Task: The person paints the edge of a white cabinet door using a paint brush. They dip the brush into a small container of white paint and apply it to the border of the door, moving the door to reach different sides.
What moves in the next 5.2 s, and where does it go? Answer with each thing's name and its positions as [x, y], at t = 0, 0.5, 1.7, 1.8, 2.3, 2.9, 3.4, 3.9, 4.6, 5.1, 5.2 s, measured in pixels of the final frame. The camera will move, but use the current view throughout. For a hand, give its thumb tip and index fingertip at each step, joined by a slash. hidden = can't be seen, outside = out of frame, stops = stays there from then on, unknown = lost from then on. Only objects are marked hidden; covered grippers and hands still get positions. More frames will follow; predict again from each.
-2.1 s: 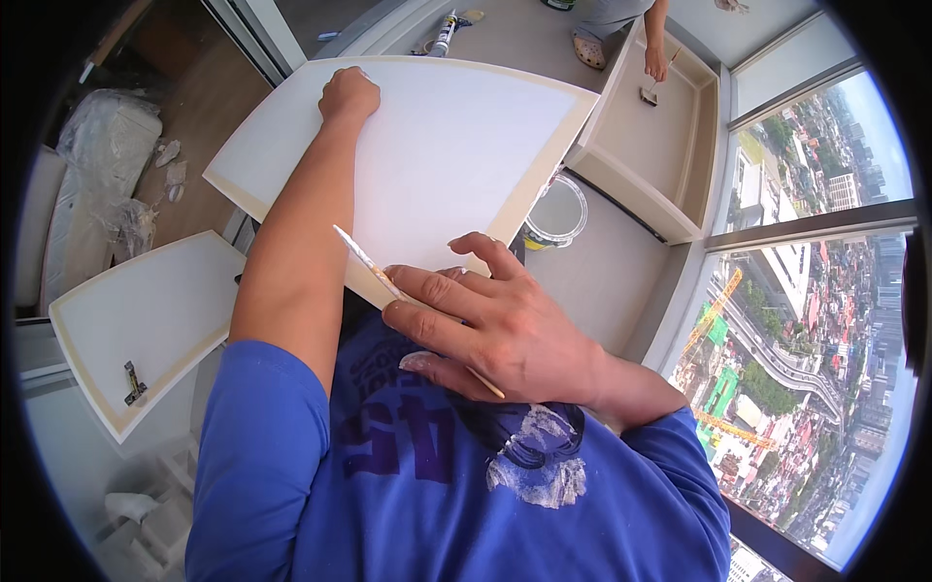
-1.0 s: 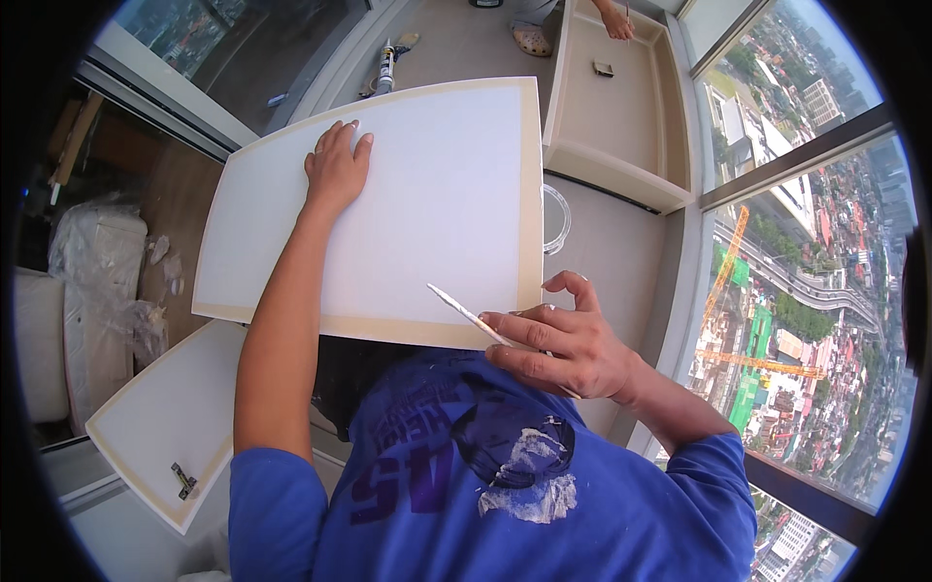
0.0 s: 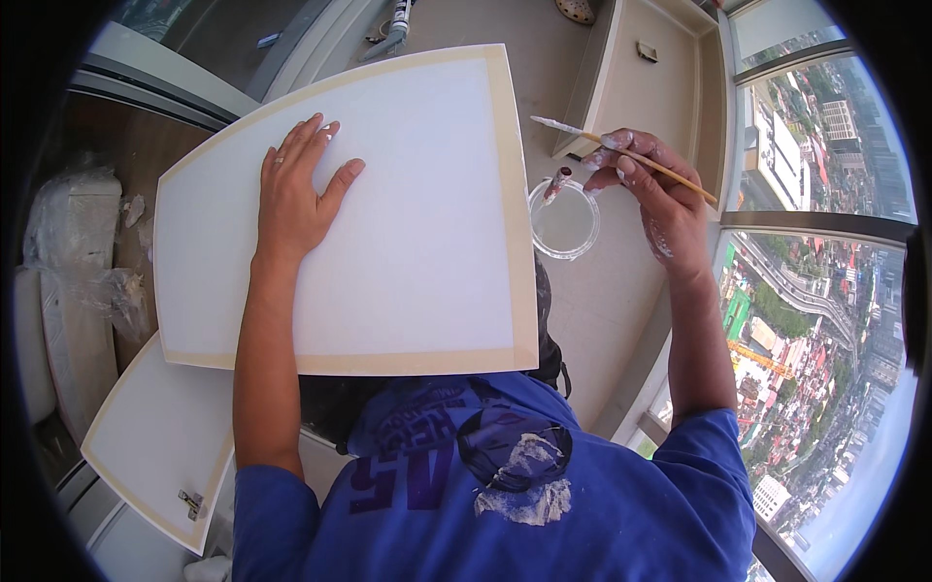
white cabinet door with taped edges: [364, 226] [354, 227] [362, 219] [359, 220] [354, 217] [344, 220] [351, 225] [349, 224] [334, 228] stops
thin wooden paint brush: [623, 150] [593, 118] [604, 177] [598, 194] [596, 188] [562, 207] [548, 220] [583, 231] [600, 269] [608, 267] [611, 264]
left hand: [350, 163]/[331, 129] [337, 170]/[314, 138] [338, 169]/[318, 136] [335, 170]/[316, 137] [329, 167]/[313, 135] [313, 168]/[300, 138] [314, 172]/[301, 142] [313, 172]/[299, 141] [306, 169]/[294, 140] [304, 172]/[293, 144] unknown
right hand: [627, 156]/[606, 137] [583, 115]/[564, 112] [594, 175]/[579, 173] [590, 188]/[574, 187] [586, 183]/[569, 183] [559, 206]/[555, 201] [539, 207]/[541, 217] [575, 227]/[573, 223] [599, 261]/[593, 262] [606, 263]/[600, 259] [611, 264]/[605, 258]

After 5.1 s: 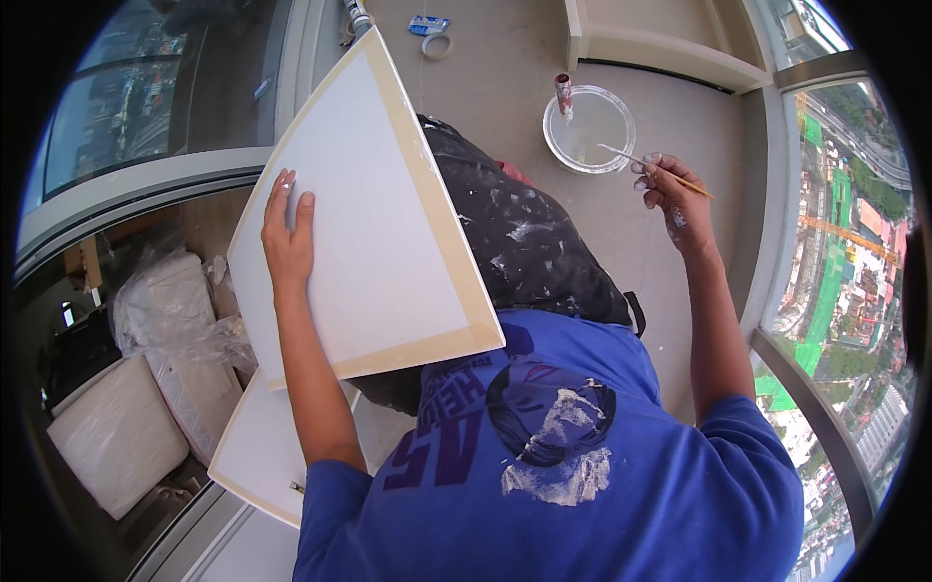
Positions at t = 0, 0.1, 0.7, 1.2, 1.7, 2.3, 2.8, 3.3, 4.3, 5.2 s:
thin wooden paint brush: [655, 169] [647, 165] [570, 201] [572, 213] [572, 209] [566, 190] [546, 151] [545, 143] [542, 127] [552, 143]
right hand: [651, 165]/[645, 162] [647, 165]/[639, 160] [561, 200]/[544, 192] [561, 212]/[544, 208] [560, 204]/[543, 203] [553, 183]/[538, 188] [536, 148]/[521, 150] [531, 140]/[517, 144] [518, 129]/[506, 132] [528, 151]/[516, 152]

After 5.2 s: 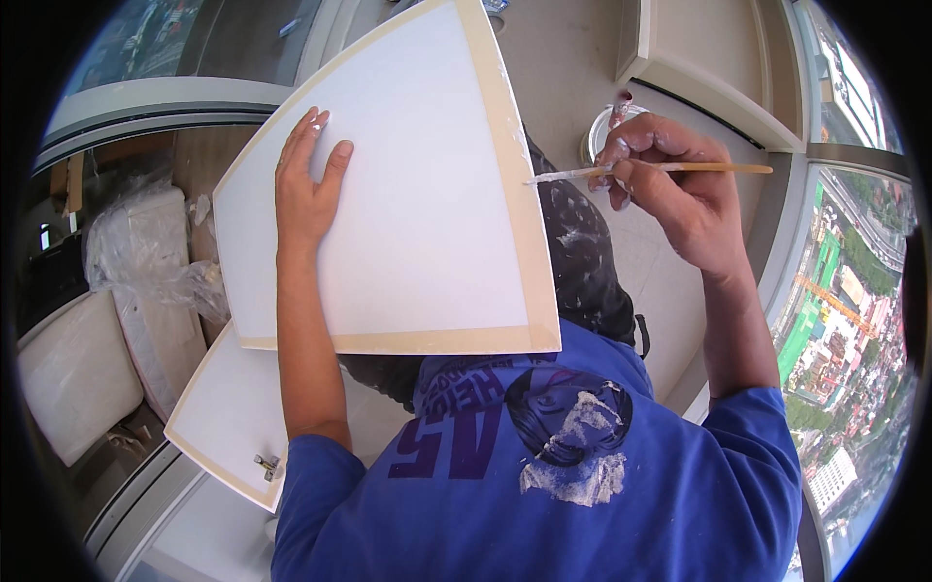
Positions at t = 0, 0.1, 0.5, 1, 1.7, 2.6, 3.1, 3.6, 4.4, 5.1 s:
white cabinet door with taped edges: [393, 182] [393, 182] [396, 185] [396, 186] hidden [364, 188] [370, 188] [373, 186] hidden hidden
thin wooden paint brush: [648, 167] [641, 139] [622, 95] [656, 204] [655, 180] [561, 75] [565, 90] [610, 74] stops
right hand: [624, 168]/[608, 164] [618, 137]/[600, 136] [604, 92]/[583, 89] [636, 207]/[619, 202] [623, 187]/[611, 174] [569, 71]/[538, 29] [581, 91]/[539, 44] [577, 63]/[558, 59] [575, 66]/[559, 72] [578, 71]/[558, 76]

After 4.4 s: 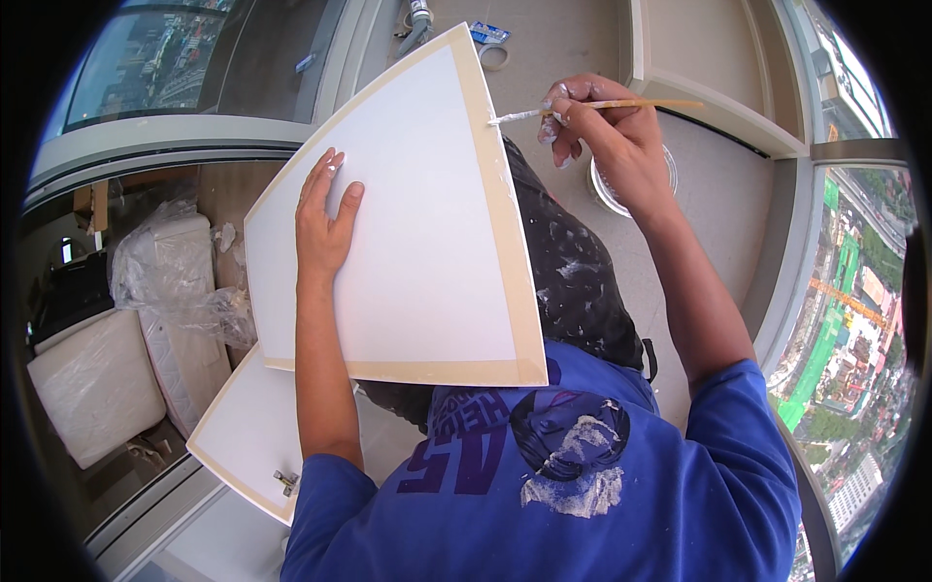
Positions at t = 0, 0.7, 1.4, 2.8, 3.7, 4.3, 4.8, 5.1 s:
thin wooden paint brush: [597, 105] [596, 108] [558, 98] [606, 248] [655, 170] [646, 164] [640, 160] [680, 175]
right hand: [559, 101]/[548, 107] [564, 105]/[547, 111] [557, 87]/[525, 63] [611, 259]/[578, 198] [645, 161]/[641, 156] [627, 161]/[630, 166] [628, 162]/[631, 165] [662, 179]/[660, 177]

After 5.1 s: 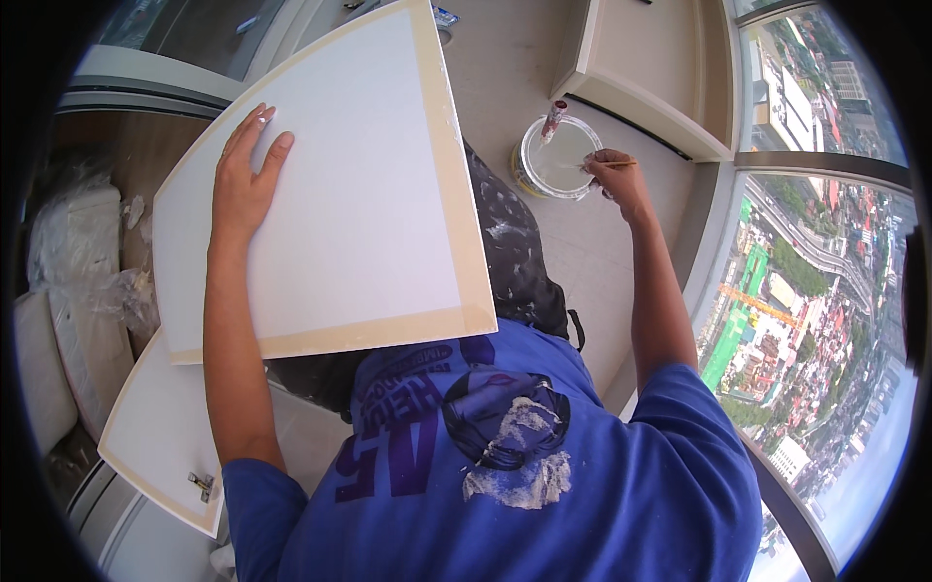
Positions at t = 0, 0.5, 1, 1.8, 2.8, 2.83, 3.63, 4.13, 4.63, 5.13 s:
thin wooden paint brush: [604, 164] [612, 191] [632, 226] [611, 293] [611, 295] [612, 298] [619, 282] [598, 244] [598, 210] [593, 195]
right hand: [587, 166]/[584, 164] [602, 193]/[599, 191] [624, 224]/[616, 212] [588, 303]/[582, 289] [583, 294]/[574, 280] [584, 301]/[575, 286] [581, 284]/[570, 273] [565, 245]/[558, 234] [558, 216]/[555, 205] [551, 204]/[546, 191]

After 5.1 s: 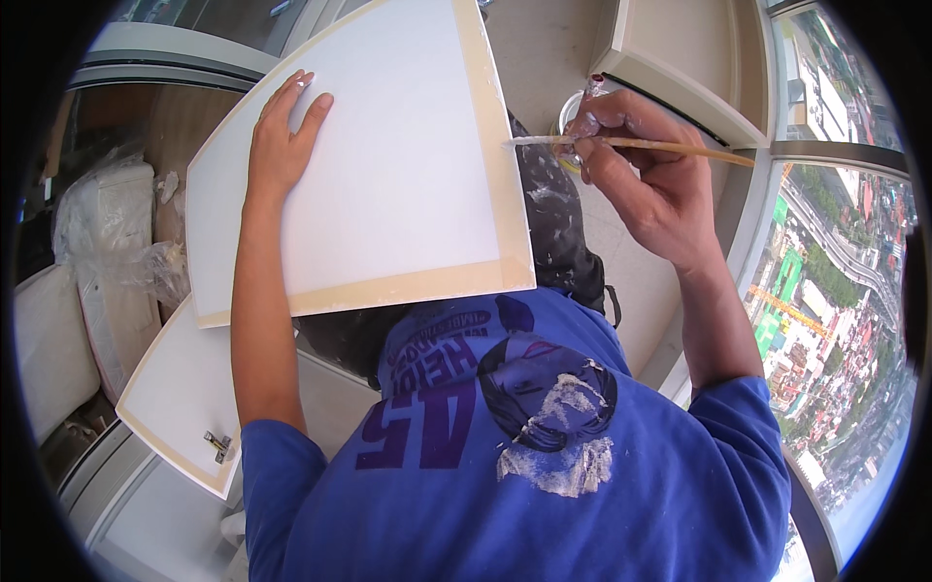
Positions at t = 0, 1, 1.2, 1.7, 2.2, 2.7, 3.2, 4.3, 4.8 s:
thin wooden paint brush: [631, 143] [659, 228] [647, 196] [656, 240] [659, 255] [659, 252] [655, 239] [647, 263] [662, 297]
right hand: [589, 149]/[584, 138] [619, 245]/[605, 236] [606, 213]/[598, 202] [617, 249]/[605, 242] [621, 268]/[604, 256] [619, 273]/[606, 259] [619, 258]/[598, 246] [612, 263]/[597, 250] [624, 296]/[603, 288]

